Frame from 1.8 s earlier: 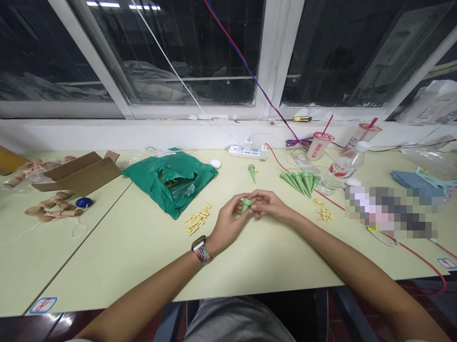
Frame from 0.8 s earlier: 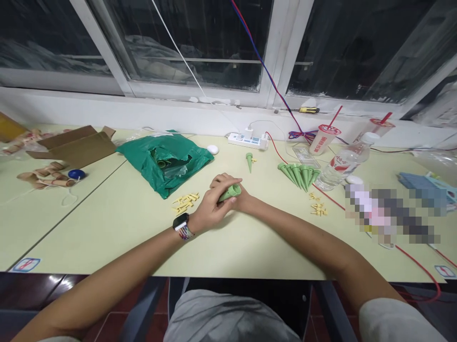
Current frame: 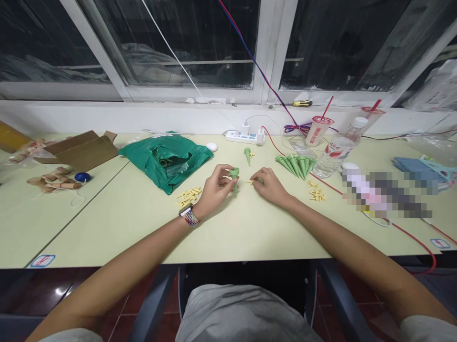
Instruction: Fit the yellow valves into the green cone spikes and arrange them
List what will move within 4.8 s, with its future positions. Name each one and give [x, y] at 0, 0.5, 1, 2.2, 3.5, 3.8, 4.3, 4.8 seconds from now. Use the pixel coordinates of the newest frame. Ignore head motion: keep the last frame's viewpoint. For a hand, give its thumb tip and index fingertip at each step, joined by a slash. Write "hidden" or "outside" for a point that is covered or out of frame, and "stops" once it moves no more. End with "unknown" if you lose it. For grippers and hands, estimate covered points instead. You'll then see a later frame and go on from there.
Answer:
green cone spike: [235, 181] [237, 184] [238, 187] [240, 189] [236, 185] [236, 186] [237, 187] [235, 190]
yellow valve body: [249, 181] [244, 180] [243, 181] [245, 183] [241, 181] [241, 181] [242, 182] [240, 185]
yellow valve stem: hidden hidden hidden hidden hidden [274, 187] [270, 186] [250, 182]
left hand: [238, 181]/[233, 171] [241, 184]/[237, 172] [244, 186]/[236, 176] [243, 184]/[239, 175] [239, 181]/[239, 174] [239, 181]/[239, 174] [241, 183]/[240, 176] [241, 183]/[241, 178]
right hand: [254, 182]/[250, 181] [248, 180]/[247, 180] [247, 182]/[245, 182] [244, 184]/[245, 182] [313, 176]/[308, 178] [280, 186]/[271, 189] [274, 188]/[271, 188] [251, 184]/[256, 182]

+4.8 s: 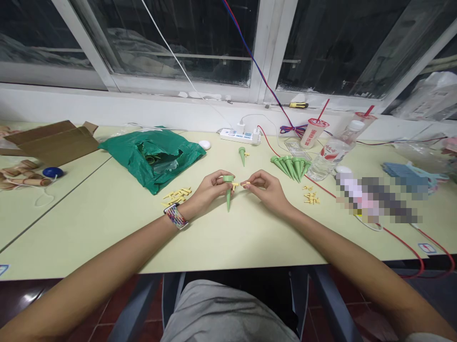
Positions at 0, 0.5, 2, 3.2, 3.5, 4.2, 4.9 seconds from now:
green cone spike: [228, 191] [231, 193] [234, 193] stops
yellow valve body: [234, 186] [236, 188] [240, 190] [242, 193] [242, 193] [240, 192] [239, 190]
yellow valve stem: [244, 183] [242, 188] stops
left hand: [235, 184]/[235, 178] [238, 187]/[237, 181] [241, 190]/[238, 183] [242, 194]/[242, 187] [241, 194]/[242, 186] stops
right hand: [246, 185]/[250, 183] [243, 189]/[247, 189] [249, 183]/[247, 197] [247, 189]/[252, 200] [248, 187]/[252, 198] [243, 194]/[246, 195] [243, 191]/[244, 198]

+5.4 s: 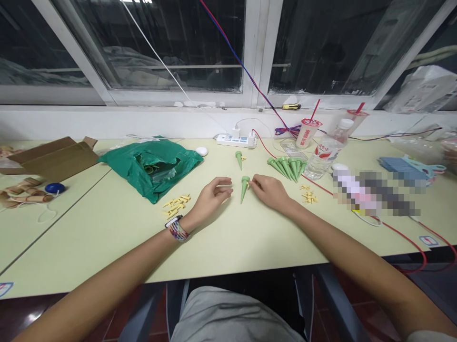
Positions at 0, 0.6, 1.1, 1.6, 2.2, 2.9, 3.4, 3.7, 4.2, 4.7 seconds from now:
green cone spike: [244, 187] [251, 170] [248, 161] stops
green cone spike: [275, 165] [275, 165] [275, 165] [275, 165] [273, 164] [271, 162] [231, 189] [228, 192] [213, 188] [212, 187]
yellow valve body: [249, 184] hidden hidden hidden [250, 161] stops
yellow valve stem: [252, 184] hidden hidden hidden hidden hidden hidden hidden [253, 162] [253, 162]
left hand: [234, 191]/[233, 182] [229, 193]/[230, 188] [230, 193]/[230, 189] [229, 193]/[230, 188] [230, 194]/[230, 189] [229, 194]/[230, 189] [231, 187]/[230, 178] [230, 186]/[228, 177] [215, 180]/[213, 173] [217, 181]/[213, 172]
right hand: [251, 182]/[254, 188] [247, 183]/[247, 179] [248, 172]/[246, 165] [250, 173]/[246, 167] [258, 168]/[252, 161] [264, 169]/[254, 169] [230, 181]/[224, 175] [229, 177]/[230, 173] [202, 193]/[200, 193] [203, 201]/[195, 197]

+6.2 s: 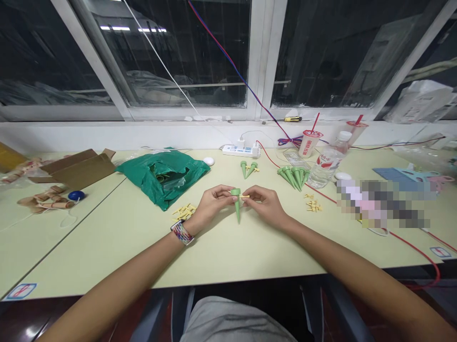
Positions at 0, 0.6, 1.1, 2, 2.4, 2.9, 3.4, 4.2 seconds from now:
yellow valve stem: hidden hidden hidden hidden hidden [306, 194] [257, 196] [250, 197]
right hand: [242, 199]/[244, 198] [243, 198]/[244, 197] [242, 201]/[243, 200] [240, 202]/[243, 200] [304, 184]/[301, 186] [313, 196]/[306, 194] [260, 198]/[259, 197] [253, 199]/[251, 199]

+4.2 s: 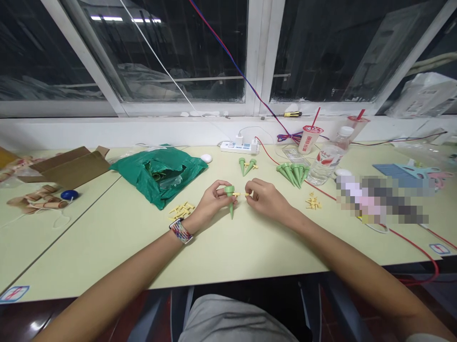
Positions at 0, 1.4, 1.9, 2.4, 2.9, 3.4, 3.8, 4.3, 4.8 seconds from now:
green cone spike: [231, 199] [234, 203] [235, 204] [234, 204] [236, 199] [254, 171] stops
yellow valve body: [236, 195] [239, 198] [241, 200] [240, 200] [243, 198] [260, 173] stops
yellow valve stem: [248, 195] [244, 197] [244, 199] [243, 201] [246, 199] [262, 174] stops
right hand: [251, 197]/[250, 197] [242, 198]/[245, 201] [245, 195]/[251, 206] [243, 196]/[252, 207] [246, 200]/[246, 199] [263, 175]/[263, 175] [263, 173]/[263, 172] [262, 174]/[263, 171] [302, 179]/[302, 179]

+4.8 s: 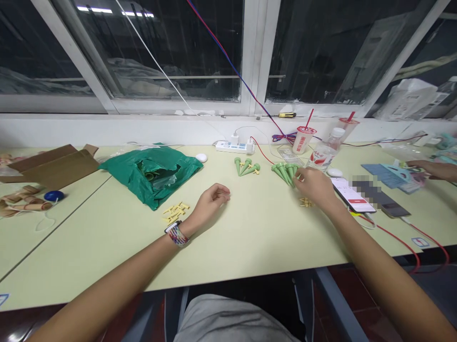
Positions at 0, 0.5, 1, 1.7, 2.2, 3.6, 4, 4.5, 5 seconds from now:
green cone spike: [287, 175] [284, 173] [246, 182] [192, 171] [191, 174] [225, 197] [225, 198] [226, 199] [227, 195]
yellow valve body: hidden hidden hidden hidden [199, 208] [234, 195] [234, 196] [233, 195] [235, 192]
left hand: [229, 197]/[229, 193] [230, 197]/[229, 194] [232, 195]/[230, 186] [185, 161]/[185, 162] [185, 164]/[184, 165] [231, 196]/[223, 189] [231, 198]/[222, 190] [231, 198]/[222, 192] [228, 193]/[225, 189]
right hand: [297, 178]/[296, 178] [284, 177]/[288, 178] [249, 191]/[251, 194] [214, 210]/[207, 209] [199, 207]/[199, 209] [237, 196]/[232, 197] [236, 196]/[233, 196] [235, 196]/[235, 196] [234, 192]/[235, 190]

